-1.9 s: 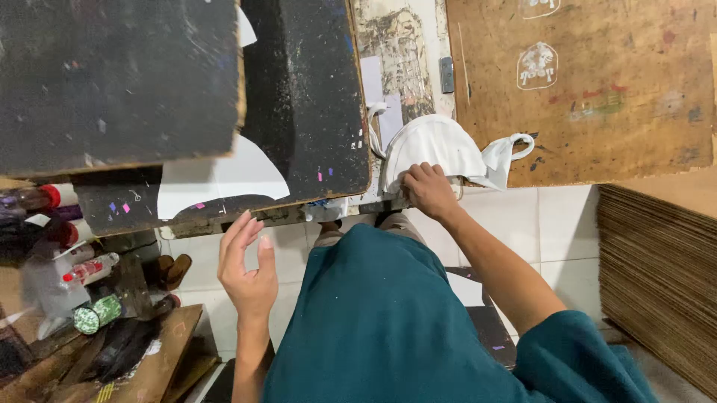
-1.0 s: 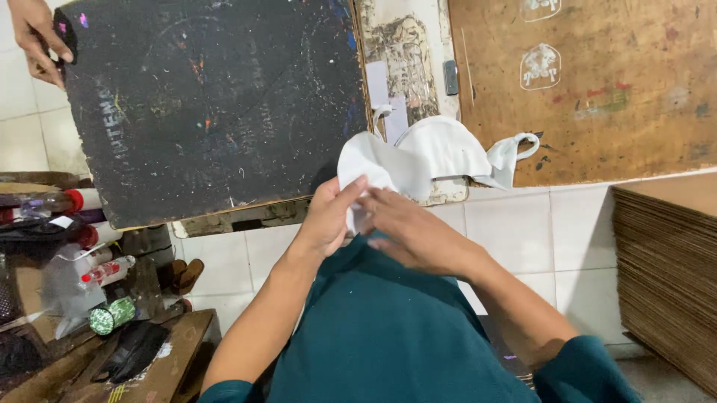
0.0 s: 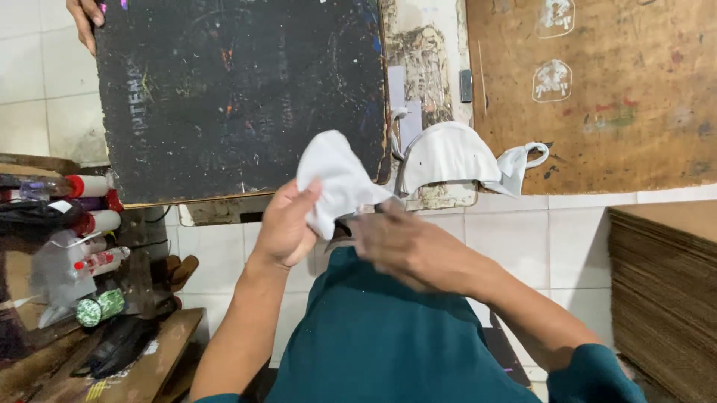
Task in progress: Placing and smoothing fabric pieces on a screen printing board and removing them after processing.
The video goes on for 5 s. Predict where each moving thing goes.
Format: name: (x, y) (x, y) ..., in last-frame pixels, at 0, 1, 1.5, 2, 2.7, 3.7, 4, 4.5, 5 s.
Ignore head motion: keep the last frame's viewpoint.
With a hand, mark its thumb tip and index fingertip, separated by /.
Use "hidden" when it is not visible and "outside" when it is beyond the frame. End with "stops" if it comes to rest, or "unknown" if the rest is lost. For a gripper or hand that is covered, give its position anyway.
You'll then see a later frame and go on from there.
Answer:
white semicircular fabric piece: (336, 181) (233, 194) (183, 201) (207, 184) (255, 134) (252, 145) (252, 147) (245, 147) (245, 147)
left hand: (319, 182)/(332, 178) (184, 204)/(197, 190) (115, 185)/(157, 176) (125, 181)/(136, 186) (180, 150)/(182, 140) (249, 189)/(243, 133) (277, 186)/(265, 122) (250, 204)/(250, 148) (242, 216)/(242, 171)
right hand: (372, 262)/(349, 252) (263, 252)/(245, 233) (196, 171)/(194, 162) (221, 171)/(225, 172) (289, 149)/(287, 142) (285, 161)/(285, 155) (292, 169)/(294, 158) (245, 190)/(239, 155) (246, 182)/(245, 135)

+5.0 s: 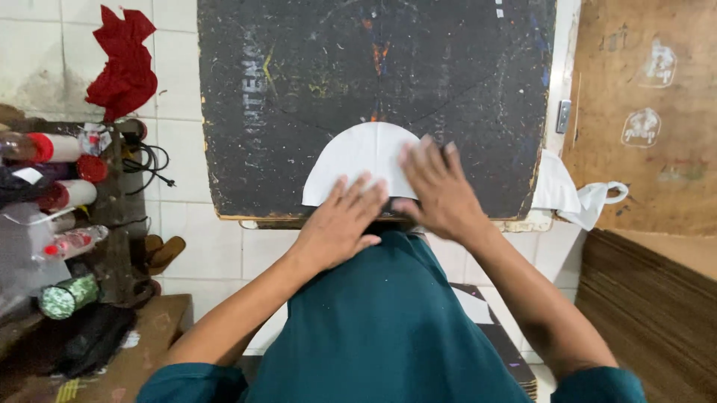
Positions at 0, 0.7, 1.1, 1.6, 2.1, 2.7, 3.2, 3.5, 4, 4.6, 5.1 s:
white semicircular fabric piece: (552, 185) (552, 185) (552, 185) (552, 185) (552, 185) (552, 185) (552, 185) (557, 182) (618, 180) (661, 243) outside
left hand: (383, 245)/(388, 196) (321, 242)/(281, 204) (358, 218)/(330, 172) (410, 178)/(379, 134) (452, 159)/(425, 113) (467, 154)/(438, 110) (456, 153)/(433, 109) (452, 151)/(429, 109) (466, 157)/(448, 109) (631, 246)/(632, 249) (604, 251)/(589, 219)
right hand: (393, 209)/(399, 157) (366, 252)/(345, 219) (366, 146)/(375, 103) (503, 198)/(505, 167) (534, 218)/(534, 209) (521, 197)/(516, 207) (502, 219)/(503, 210) (510, 216)/(506, 212) (661, 175)/(651, 178) (679, 209)/(607, 176) outside

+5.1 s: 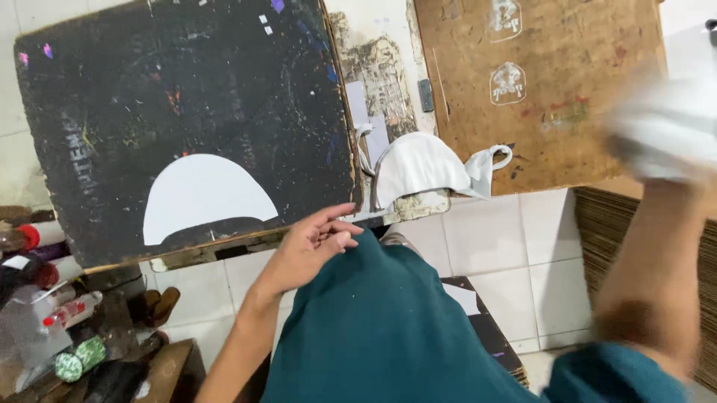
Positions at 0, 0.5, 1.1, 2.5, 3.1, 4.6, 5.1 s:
white semicircular fabric piece: (667, 129) (468, 186) (200, 238) (138, 41) (138, 45) (145, 49) (145, 49)
left hand: (348, 235)/(354, 205) (322, 250)/(333, 222) (183, 256)/(191, 224) (90, 83)/(94, 78) (95, 94)/(98, 92) (155, 125)/(120, 85) (98, 101)/(83, 94)
right hand: (576, 150)/(574, 139) (479, 163)/(518, 188) (212, 179)/(244, 215) (229, 72)/(227, 64) (220, 70)/(224, 67) (201, 133)/(192, 86) (152, 79)/(152, 50)

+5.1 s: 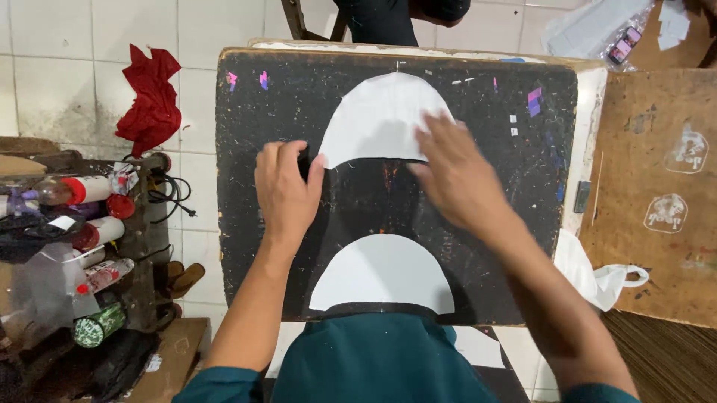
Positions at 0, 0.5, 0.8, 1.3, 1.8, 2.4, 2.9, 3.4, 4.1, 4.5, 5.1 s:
white semicircular fabric piece: (572, 263) (572, 263) (572, 263) (572, 263) (572, 263) (572, 263) (572, 263) (572, 263) (572, 263) (566, 270) (617, 287)
left hand: (323, 159)/(306, 145) (326, 151)/(320, 149) (324, 155)/(316, 139) (326, 158)/(316, 155) (317, 168)/(322, 158) (358, 200)/(339, 153) (356, 203)/(336, 160) (299, 321)/(272, 288) outside outside outside
right hand: (410, 167)/(415, 132) (359, 123)/(365, 71) (410, 166)/(420, 114) (421, 193)/(433, 146) (429, 207)/(440, 163) (412, 186)/(437, 137) (429, 212)/(451, 170) (569, 305)/(590, 288) (521, 296)/(521, 285) (503, 287)/(508, 284) (646, 298)/(648, 302)

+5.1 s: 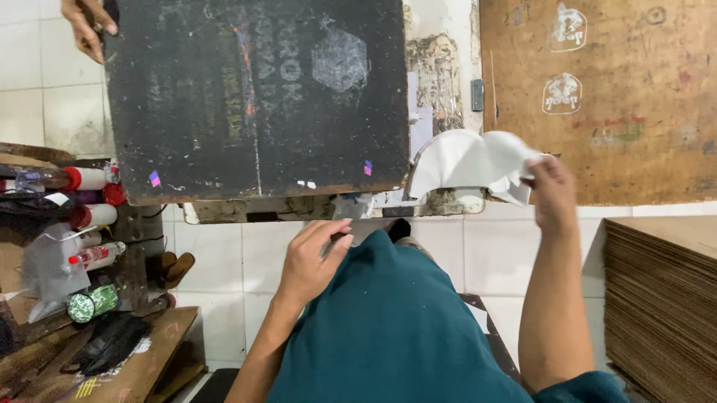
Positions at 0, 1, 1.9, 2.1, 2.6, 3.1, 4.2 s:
white semicircular fabric piece: (502, 159) (251, 140) (261, 123) (263, 133) (268, 148) (274, 149) (269, 143)
left hand: (349, 237)/(351, 223) (167, 162)/(231, 156) (189, 147)/(193, 158) (190, 156)/(189, 168) (193, 170)/(191, 181) (265, 181)/(253, 129) (231, 200)/(214, 151)
right hand: (528, 161)/(530, 165) (261, 135)/(248, 129) (300, 138)/(311, 147) (304, 147)/(311, 158) (305, 166)/(312, 173) (305, 168)/(313, 169) (222, 139)/(224, 102)

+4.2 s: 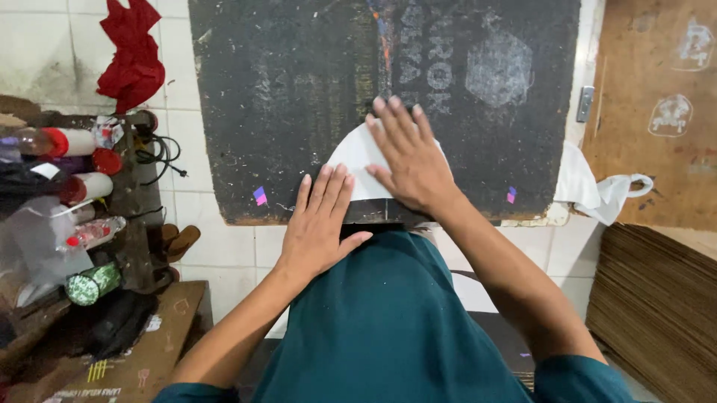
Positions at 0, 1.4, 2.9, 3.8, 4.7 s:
white semicircular fabric piece: (574, 176) (574, 176) outside (408, 224) outside
left hand: (374, 238)/(351, 178) (427, 170)/(413, 116) (425, 164)/(406, 112) (394, 215)/(411, 193) outside
right hand: (364, 165)/(366, 118) (609, 223)/(613, 212) outside (506, 204)/(427, 207) (466, 7)/outside

